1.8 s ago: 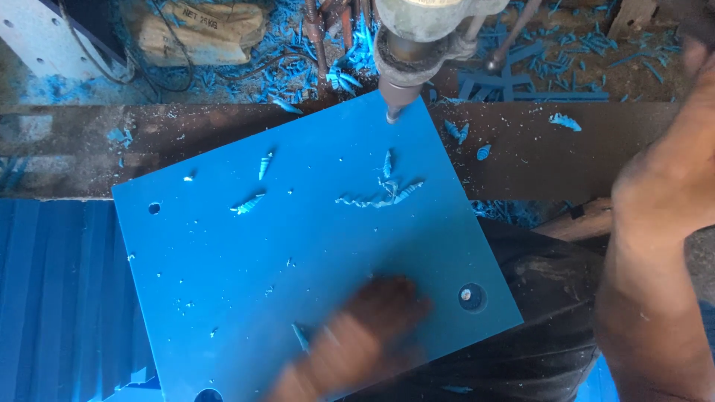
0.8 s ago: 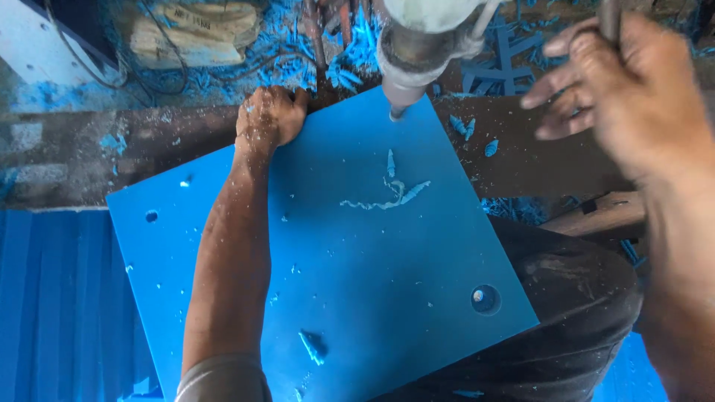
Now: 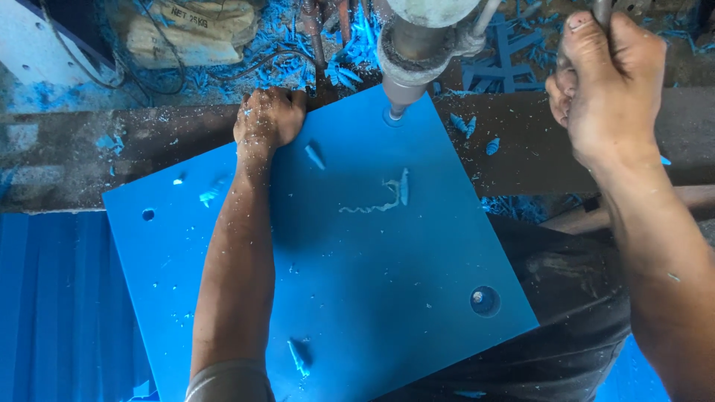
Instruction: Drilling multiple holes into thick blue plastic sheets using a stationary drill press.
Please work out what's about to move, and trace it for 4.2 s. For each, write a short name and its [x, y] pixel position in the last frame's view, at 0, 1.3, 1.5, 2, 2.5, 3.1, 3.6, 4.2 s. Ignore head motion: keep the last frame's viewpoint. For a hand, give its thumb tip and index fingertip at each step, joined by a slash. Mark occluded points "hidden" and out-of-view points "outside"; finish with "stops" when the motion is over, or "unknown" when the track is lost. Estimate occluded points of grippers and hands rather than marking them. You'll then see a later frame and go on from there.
metal drill press feed lever: [602, 20] [579, 18] [582, 21] [573, 18] [571, 18] [566, 14] [564, 14] [560, 11]
right hand: [571, 23]/[567, 63] [557, 15]/[550, 56] [560, 14]/[549, 48] [555, 13]/[549, 41] [554, 10]/[546, 34] [545, 0]/[544, 40] outside/[539, 41] outside/[535, 33]

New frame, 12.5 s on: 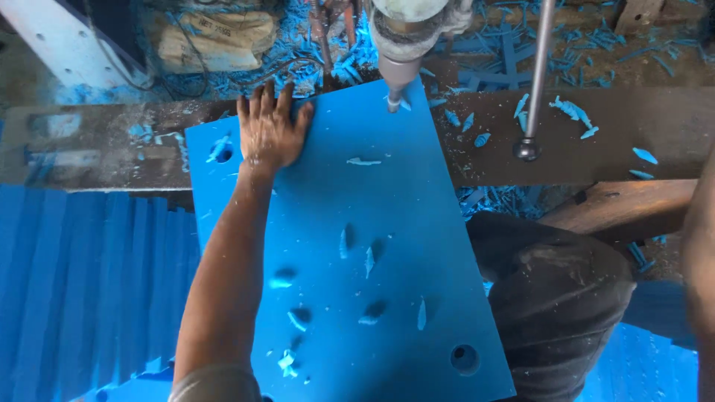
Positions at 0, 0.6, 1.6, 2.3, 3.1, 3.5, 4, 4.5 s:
metal drill press feed lever: [538, 73] [633, 8] [560, 10] [560, 4] [558, 2] [555, 5] [550, 6] [545, 10]
left hand: [309, 108]/[286, 80] [294, 84]/[274, 99] [290, 80]/[277, 98] stops
right hand: [667, 56]/[694, 61] [605, 34]/[637, 18] [532, 11]/[541, 45] [534, 12]/[540, 41] [536, 18]/[545, 40] [535, 13]/[545, 35] [529, 16]/[540, 25] [533, 15]/[536, 15]

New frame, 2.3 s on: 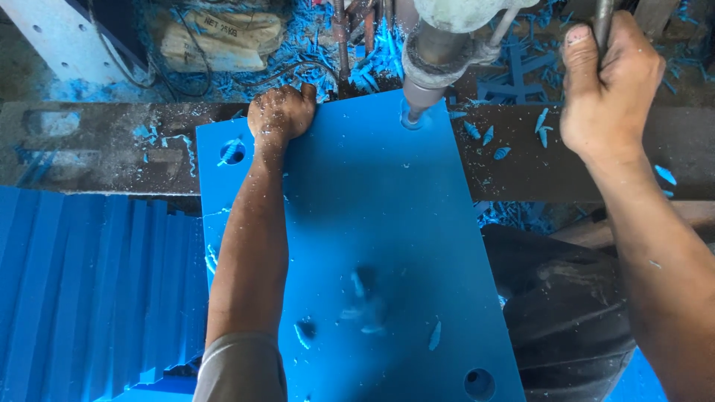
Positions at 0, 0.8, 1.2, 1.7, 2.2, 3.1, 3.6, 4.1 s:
metal drill press feed lever: [603, 22] [600, 20] [597, 23] [591, 24] [586, 27] [580, 29] [582, 34] [569, 26]
left hand: [307, 82]/[292, 103] [305, 82]/[291, 102] [306, 82]/[292, 100] [306, 84]/[290, 104] [305, 82]/[290, 101] [301, 101]/[299, 98] [306, 98]/[300, 101] [300, 106]/[303, 95]
right hand: [574, 29]/[575, 59] [574, 34]/[579, 57] [574, 30]/[580, 53] [567, 33]/[576, 42] [571, 31]/[574, 32] [567, 27]/[559, 34] [563, 15]/[564, 46] [557, 13]/[558, 45]

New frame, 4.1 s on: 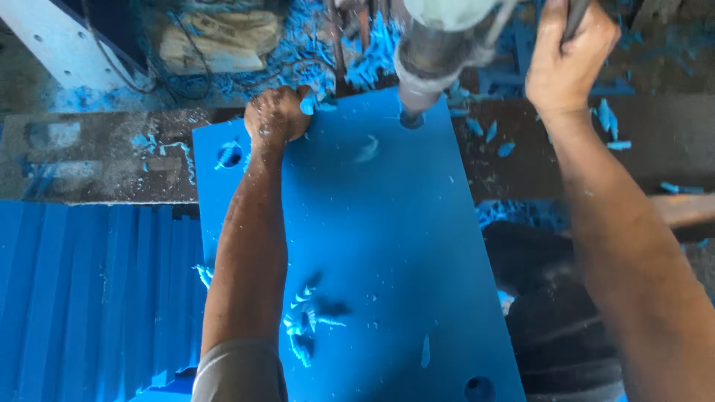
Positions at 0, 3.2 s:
metal drill press feed lever: [574, 18] outside
right hand: [561, 5]/[563, 37] [561, 11]/outside

